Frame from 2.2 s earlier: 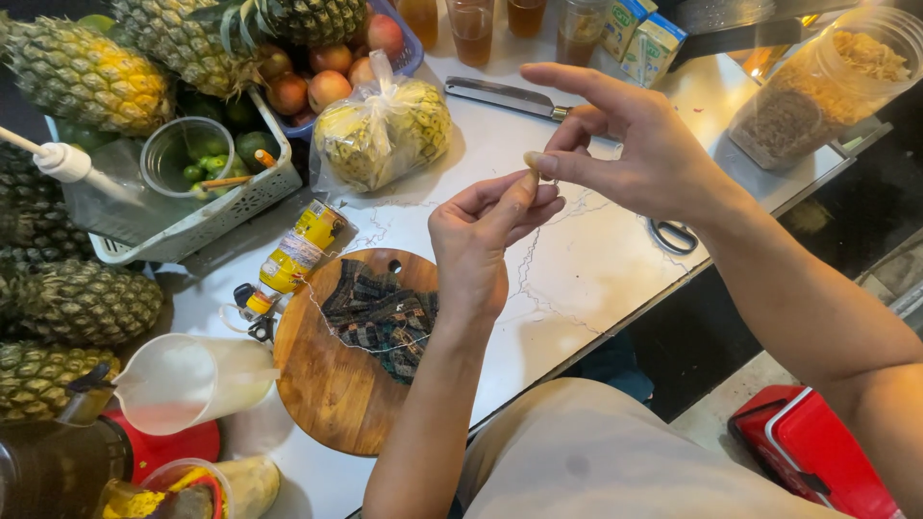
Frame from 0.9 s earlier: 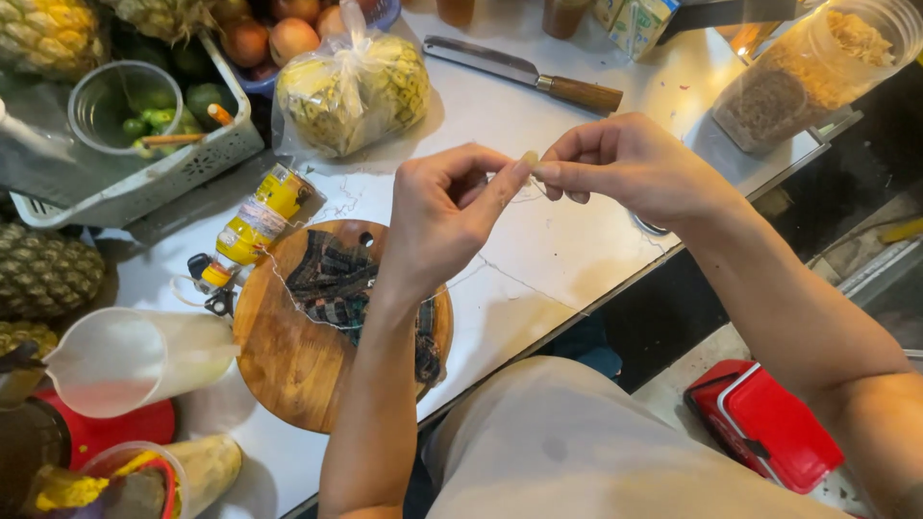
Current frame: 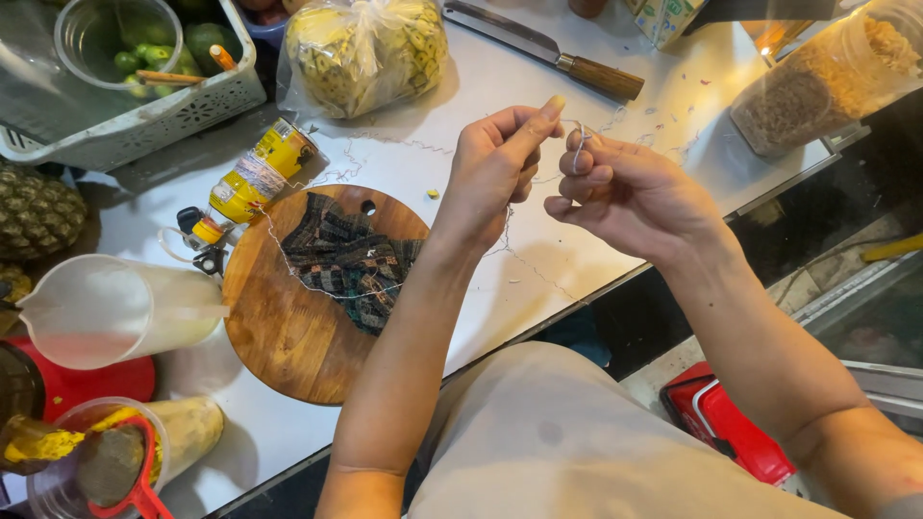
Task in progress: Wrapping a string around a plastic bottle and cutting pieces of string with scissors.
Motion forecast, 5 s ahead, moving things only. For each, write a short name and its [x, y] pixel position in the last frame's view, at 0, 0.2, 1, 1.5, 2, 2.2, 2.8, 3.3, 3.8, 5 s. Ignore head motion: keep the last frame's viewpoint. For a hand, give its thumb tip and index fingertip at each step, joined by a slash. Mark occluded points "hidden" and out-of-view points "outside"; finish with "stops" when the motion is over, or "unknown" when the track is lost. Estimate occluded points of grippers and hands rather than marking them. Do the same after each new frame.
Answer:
thin white string: [574, 127] [576, 132] [559, 129] [558, 132] [560, 141] [556, 139] [554, 165] [552, 168] [557, 175] [545, 167]
left hand: [553, 108]/[559, 137] [551, 113]/[557, 139] [557, 169]/[554, 135] [566, 163]/[566, 143] [554, 166]/[556, 149] [553, 169]/[556, 151] [532, 169]/[548, 172] [539, 178]/[546, 169] [542, 190]/[547, 179] [516, 175]/[539, 171]
right hand: [591, 140]/[572, 135] [598, 129]/[580, 133] [583, 112]/[567, 129] [575, 117]/[556, 130] [573, 124]/[554, 136] [568, 128]/[553, 145] [560, 156]/[561, 151] [550, 153]/[559, 153] [582, 158]/[538, 118] [568, 163]/[554, 155]

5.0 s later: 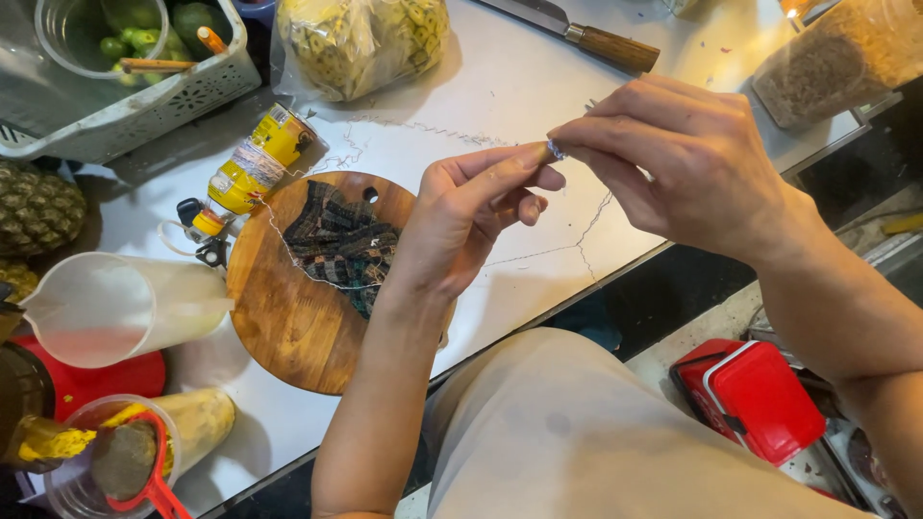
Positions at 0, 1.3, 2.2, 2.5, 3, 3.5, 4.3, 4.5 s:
thin white string: [555, 150] [560, 154] [568, 178] [555, 167] [551, 194] [605, 183] [573, 181] [581, 176]
black-handled scissors: [594, 107] [594, 107] [594, 107] [594, 107] [594, 107] [594, 107] [732, 178] [796, 199]
left hand: [524, 160]/[548, 155] [541, 173]/[552, 165] [541, 189]/[559, 186] [524, 179]/[543, 167] [527, 164]/[541, 162] [602, 192]/[600, 189] [556, 190]/[564, 188] [567, 186]/[574, 183]
right hand: [579, 145]/[565, 136] [590, 156]/[592, 148] [591, 159]/[601, 156] [588, 160]/[594, 166] [557, 208]/[553, 194] [611, 171]/[605, 172] [731, 222]/[760, 192] [835, 231]/[846, 226]

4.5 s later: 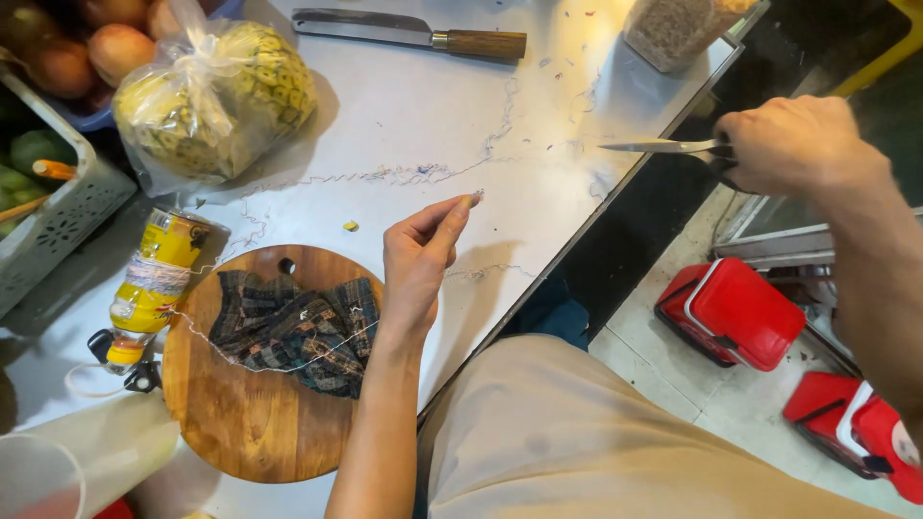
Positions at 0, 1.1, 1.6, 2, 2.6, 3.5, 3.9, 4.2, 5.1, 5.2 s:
thin white string: [479, 195] [493, 183] [539, 188] [533, 190] [492, 172] [455, 168] [455, 157] [433, 109] [430, 216] [464, 232]
black-handled scissors: [692, 147] [728, 158] [687, 159] [574, 139] [550, 129] [506, 181] [506, 179] [486, 145] [405, 96] [405, 96]
left hand: [467, 210]/[476, 202] [484, 186]/[495, 186] [532, 190]/[541, 193] [526, 199]/[532, 194] [479, 190]/[479, 175] [454, 172]/[461, 166] [453, 167]/[460, 159] [423, 121]/[432, 111] [361, 138]/[361, 128] [323, 164]/[317, 146]
right hand: [743, 159]/[751, 150] [729, 218]/[771, 160] [666, 209]/[670, 149] [532, 182]/[544, 132] [509, 161]/[522, 117] [501, 238]/[514, 180] [504, 240]/[511, 190] [480, 189]/[478, 157] [379, 146]/[379, 178] [412, 158]/[407, 179]

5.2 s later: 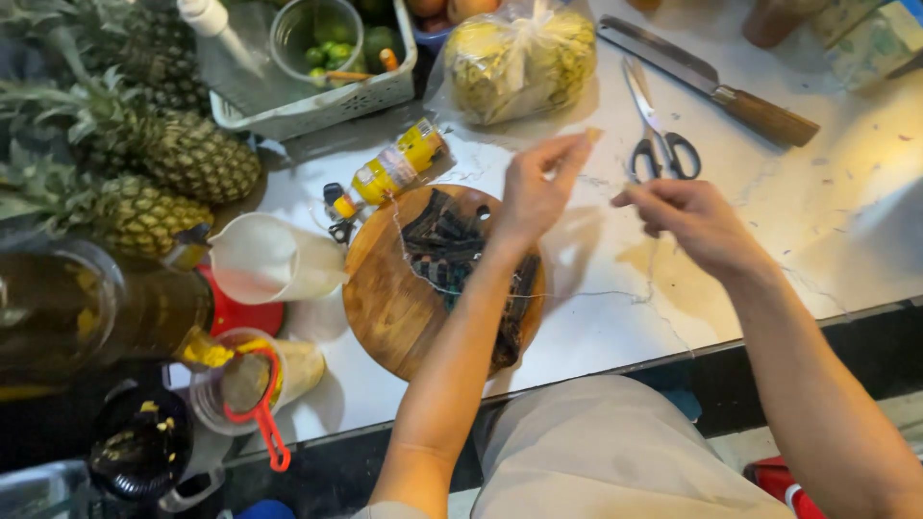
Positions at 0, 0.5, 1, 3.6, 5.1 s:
thin white string: [649, 267] [643, 294] [502, 317] outside [729, 419]
yellow can wound with string: [398, 163] [415, 134] [365, 181] outside [660, 428]
left hand: [578, 146]/[576, 130] [412, 174]/[375, 145] [391, 269]/[296, 183] outside [614, 435]/[601, 375]
right hand: [651, 180]/[631, 195] [661, 210]/[676, 168] [505, 220]/[497, 196] outside outside/[842, 487]

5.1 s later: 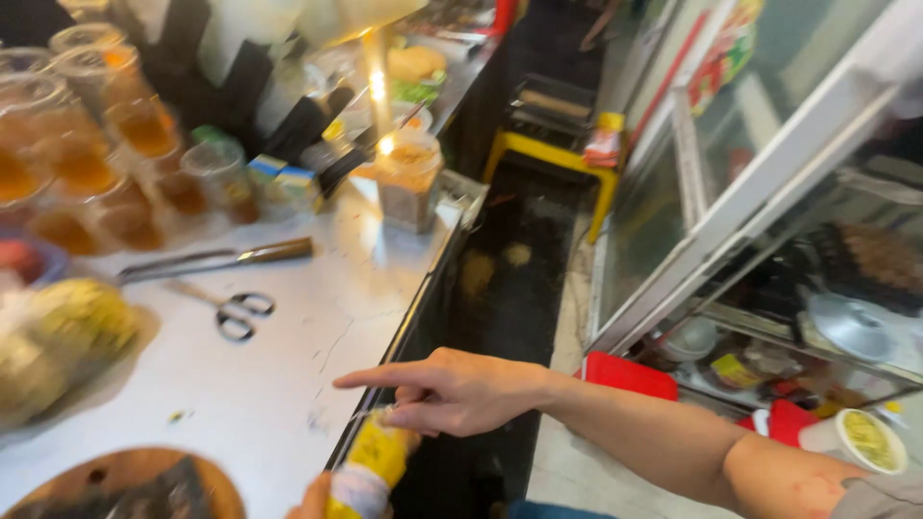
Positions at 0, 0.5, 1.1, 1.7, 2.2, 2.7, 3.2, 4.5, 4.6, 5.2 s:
thin white string: [368, 414] outside outside [415, 501] outside outside outside outside outside outside
yellow can wound with string: [368, 469] outside outside outside outside outside outside outside outside outside
left hand: [353, 514]/[299, 486] outside outside outside outside outside outside outside outside outside
right hand: [395, 417]/[342, 380] outside/[222, 456] outside/[304, 515] outside outside outside outside outside/[316, 509] outside/[334, 496] outside

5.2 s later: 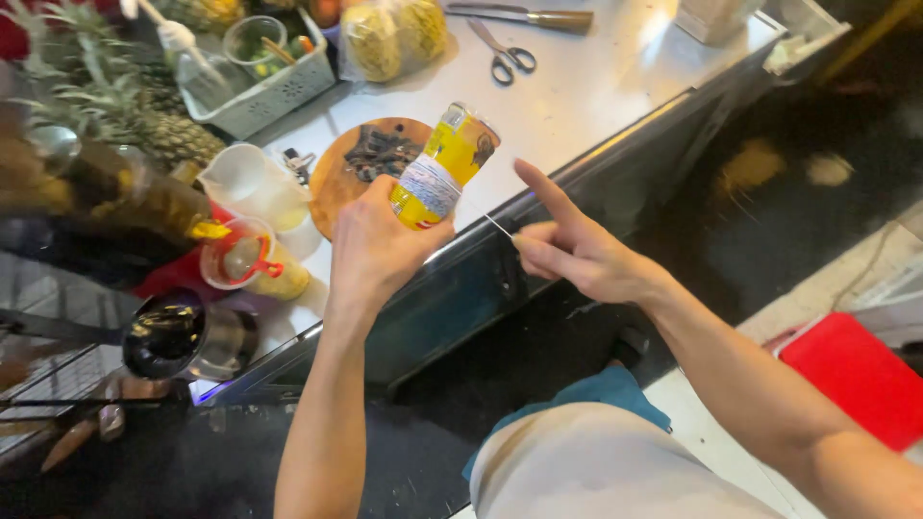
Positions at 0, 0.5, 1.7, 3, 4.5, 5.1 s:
thin white string: [500, 228] [572, 279] [594, 255] [609, 236] [579, 284] [505, 217]
yellow can wound with string: [443, 167] [454, 208] [530, 279] [492, 186] [499, 183] [464, 163]
left hand: [458, 230]/[412, 208] [453, 265]/[415, 236] [486, 317]/[476, 267] [479, 242]/[449, 203] [482, 260]/[475, 211] [469, 230]/[443, 196]
right hand: [526, 245]/[512, 159] [495, 202]/[463, 128] [520, 206]/[479, 163] [553, 196]/[523, 95] [543, 229]/[525, 162] [532, 223]/[527, 148]

